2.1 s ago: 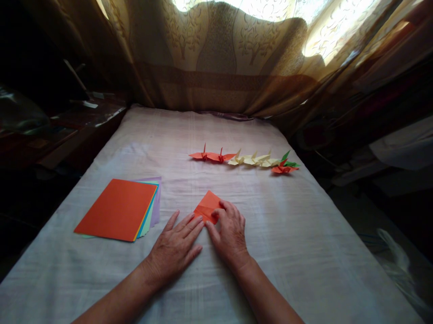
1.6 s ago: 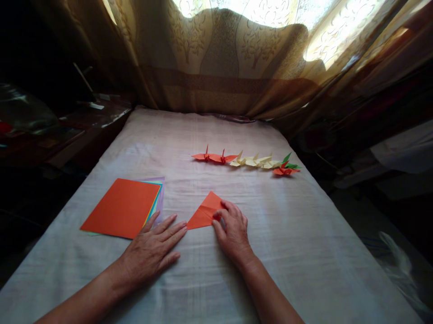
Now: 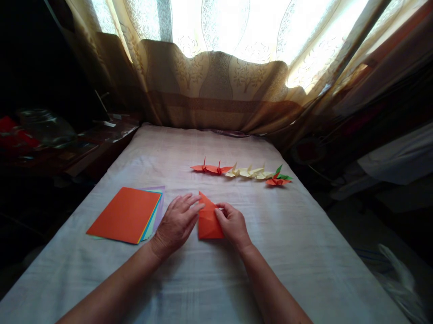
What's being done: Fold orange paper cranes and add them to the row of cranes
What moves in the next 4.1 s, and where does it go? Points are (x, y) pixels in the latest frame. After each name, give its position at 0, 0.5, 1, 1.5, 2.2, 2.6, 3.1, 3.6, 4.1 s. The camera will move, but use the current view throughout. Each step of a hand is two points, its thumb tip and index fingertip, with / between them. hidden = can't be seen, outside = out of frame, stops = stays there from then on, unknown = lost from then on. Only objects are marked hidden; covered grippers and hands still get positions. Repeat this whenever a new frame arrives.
left hand: (195, 214)/(204, 207) (208, 228)/(211, 218) (207, 235)/(208, 234) (199, 226)/(203, 212) (210, 249)/(213, 228) (193, 255)/(200, 235) (190, 250)/(197, 237) (203, 223)/(202, 210) (203, 218)/(202, 203)
right hand: (216, 209)/(213, 208) (229, 223)/(219, 215) (217, 233)/(211, 229) (219, 220)/(219, 224) (218, 222)/(219, 222) (221, 222)/(218, 221) (218, 222)/(218, 222) (220, 223)/(216, 217) (218, 220)/(215, 215)

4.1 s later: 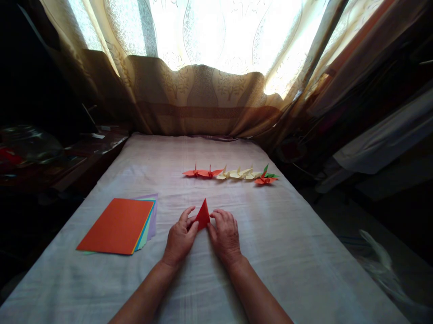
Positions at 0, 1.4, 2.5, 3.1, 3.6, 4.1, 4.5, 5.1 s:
folded orange paper: (203, 216) (193, 209) (192, 209) (192, 214) (189, 212) (187, 213) (186, 211) (189, 220)
left hand: (197, 223)/(195, 208) (192, 215)/(191, 204) (191, 214)/(190, 205) (184, 215)/(187, 201) (183, 212)/(187, 203) (180, 211)/(182, 203) (181, 206)/(181, 204) (176, 217)/(185, 205)
right hand: (212, 223)/(209, 218) (195, 208)/(191, 207) (194, 210)/(190, 208) (199, 211)/(194, 205) (197, 214)/(192, 203) (196, 212)/(190, 211) (196, 209)/(191, 209) (198, 214)/(191, 209)

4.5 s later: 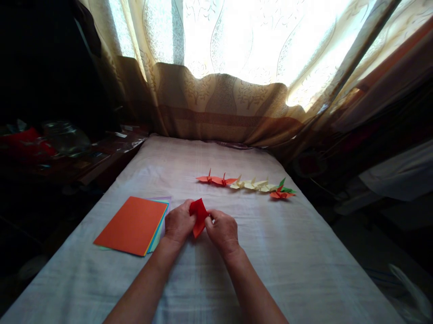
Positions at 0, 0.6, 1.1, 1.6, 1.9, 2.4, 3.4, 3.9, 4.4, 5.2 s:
folded orange paper: (199, 217) (201, 226) (203, 225) (204, 225) (206, 227) (200, 221) (206, 219) (205, 222) (199, 218) (200, 239)
left hand: (194, 211)/(194, 209) (189, 221)/(198, 211) (193, 224)/(203, 213) (197, 206)/(200, 215) (197, 212)/(197, 217) (191, 210)/(192, 214) (196, 217)/(196, 216) (195, 214)/(195, 217) (192, 200)/(193, 207) (206, 220)/(206, 218)
right hand: (210, 216)/(204, 215) (211, 221)/(204, 215) (213, 221)/(205, 214) (216, 221)/(205, 215) (216, 220)/(204, 213) (219, 219)/(213, 226) (209, 227)/(202, 219) (207, 221)/(201, 217) (218, 219)/(224, 201) (212, 243)/(203, 233)

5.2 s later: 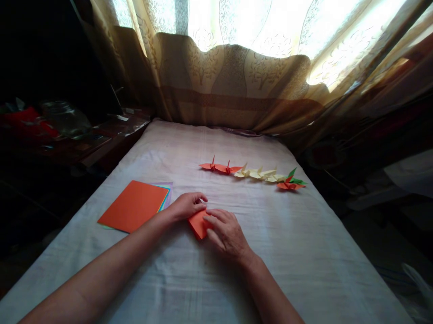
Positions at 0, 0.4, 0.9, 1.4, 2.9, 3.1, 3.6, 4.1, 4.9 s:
left hand: (206, 207)/(207, 204) (196, 207)/(199, 203) (187, 211)/(190, 212) (193, 219)/(201, 211) (184, 224)/(189, 212) (187, 223)/(191, 211) (190, 220)/(192, 212) stops
right hand: (211, 229)/(202, 219) (197, 241)/(195, 221) (195, 247)/(192, 224) (200, 254)/(197, 225) (209, 238)/(208, 219) (200, 233)/(201, 214) (202, 256)/(197, 236) (208, 224)/(207, 218) (207, 222)/(209, 221)

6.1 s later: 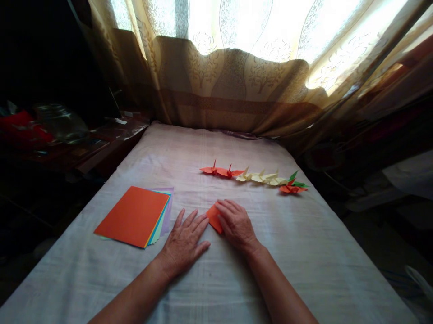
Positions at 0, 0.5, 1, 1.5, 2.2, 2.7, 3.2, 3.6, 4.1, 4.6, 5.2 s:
folded orange paper: (214, 217) (216, 216) (223, 218) (219, 219) (217, 220) (218, 220) (219, 218) (218, 217) (218, 218) stops
left hand: (208, 241)/(210, 221) (211, 231)/(212, 217) (219, 215)/(216, 209) (217, 224)/(215, 206) (203, 221)/(207, 210) (207, 226)/(210, 219) (209, 227)/(213, 221) (211, 226)/(213, 224) (207, 226)/(213, 222) (210, 224)/(212, 226) (211, 221)/(211, 224)
right hand: (220, 215)/(214, 206) (216, 220)/(217, 203) (232, 229)/(231, 214) (226, 244)/(225, 222) (224, 245)/(222, 231) (223, 234)/(221, 227) (227, 227)/(222, 226) (223, 233)/(220, 225) (225, 228)/(222, 226) (225, 230)/(222, 226) (227, 229)/(225, 230)

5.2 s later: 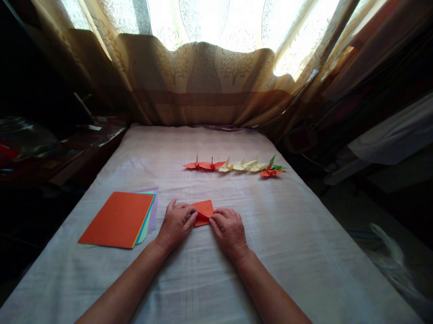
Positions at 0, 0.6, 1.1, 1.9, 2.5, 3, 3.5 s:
left hand: (195, 214)/(196, 217) (197, 214)/(197, 216) (196, 214)/(197, 212) (196, 213)/(197, 209) (194, 214)/(194, 210) (203, 222)/(207, 220) (203, 224)/(208, 220)
right hand: (212, 219)/(210, 220) (215, 218)/(216, 220) (215, 218)/(216, 222) (210, 218)/(205, 218) (210, 229)/(206, 220) (214, 231)/(209, 221) (216, 205)/(209, 199)

